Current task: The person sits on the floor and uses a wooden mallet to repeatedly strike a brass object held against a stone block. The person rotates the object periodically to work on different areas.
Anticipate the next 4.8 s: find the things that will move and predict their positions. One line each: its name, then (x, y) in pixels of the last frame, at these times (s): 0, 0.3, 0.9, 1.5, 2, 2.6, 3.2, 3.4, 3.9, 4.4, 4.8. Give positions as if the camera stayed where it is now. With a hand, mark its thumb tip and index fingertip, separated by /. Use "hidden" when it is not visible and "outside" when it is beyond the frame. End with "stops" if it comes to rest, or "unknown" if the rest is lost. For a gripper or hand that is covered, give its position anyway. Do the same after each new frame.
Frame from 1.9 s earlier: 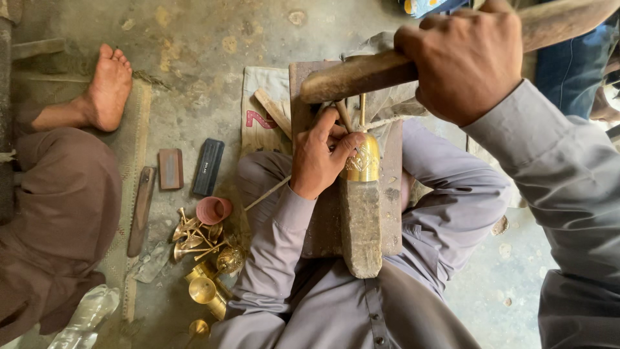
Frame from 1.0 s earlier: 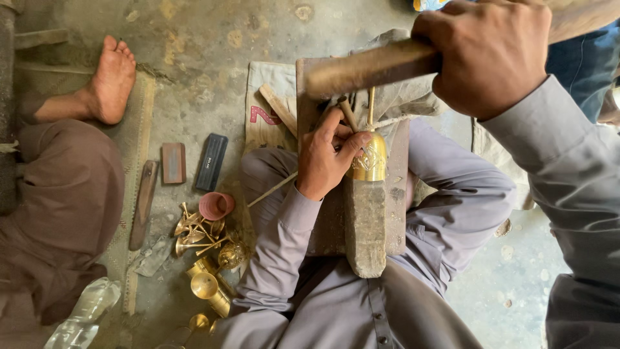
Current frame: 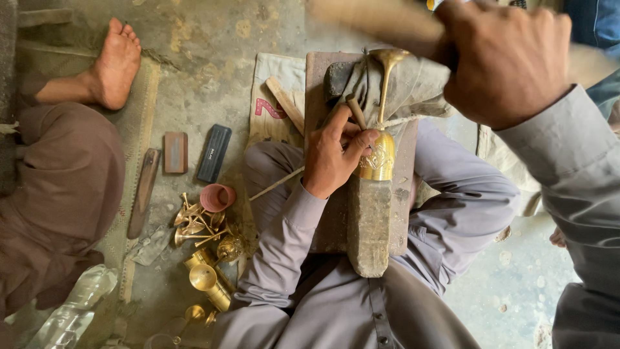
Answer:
long wooden mallet stick: (475, 41) (480, 46) (473, 43) (496, 78) (464, 239) (451, 236) (448, 243) (453, 252) (458, 250) (516, 197) (513, 167)
small engraving chisel: (359, 116) (360, 120) (356, 119) (349, 130) (270, 215) (287, 239) (308, 241) (313, 240) (340, 193) (366, 174) (363, 181)
left hand: (377, 129)/(359, 129) (378, 131)/(361, 131) (373, 131)/(358, 127) (360, 134)/(348, 132) (283, 216)/(270, 211) (301, 242)/(289, 230) (324, 249)/(309, 235) (329, 245)/(314, 231) (355, 200)/(336, 177) (387, 176)/(367, 167) (376, 181)/(361, 171)
right hand: (460, 48)/(456, 23) (448, 42)/(438, 29) (447, 37)/(440, 29) (479, 75)/(474, 72) (449, 242)/(462, 235) (434, 247)/(449, 229) (431, 256)/(446, 237) (436, 261)/(448, 245) (439, 252)/(451, 245) (488, 210)/(518, 176) (507, 178)/(517, 146)

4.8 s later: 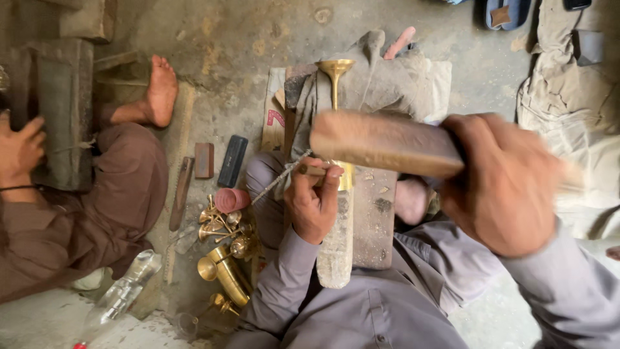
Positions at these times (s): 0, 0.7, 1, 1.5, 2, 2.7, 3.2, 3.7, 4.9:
long wooden mallet stick: (450, 155) (378, 152) (406, 119) (378, 115) (376, 151) (351, 151) (339, 167) (369, 158) (488, 149)
small engraving chisel: (323, 172) (308, 169) (311, 169) hidden hidden hidden hidden hidden hidden
left hand: (335, 172)/(322, 163) (316, 170)/(305, 162) (323, 169)/(313, 163) (329, 170)/(324, 165) (348, 177)/(336, 176) (342, 183)/(344, 174) (345, 178)/(340, 162) (345, 181)/(344, 170) (337, 159)/(324, 144)
right hand: (448, 167)/(449, 133) (350, 177)/(368, 144) (398, 134)/(402, 95) (304, 139)/(330, 131) (304, 157)/(310, 128) (308, 151)/(304, 124) (325, 163)/(312, 136) (328, 159)/(316, 132) (485, 157)/(488, 125)

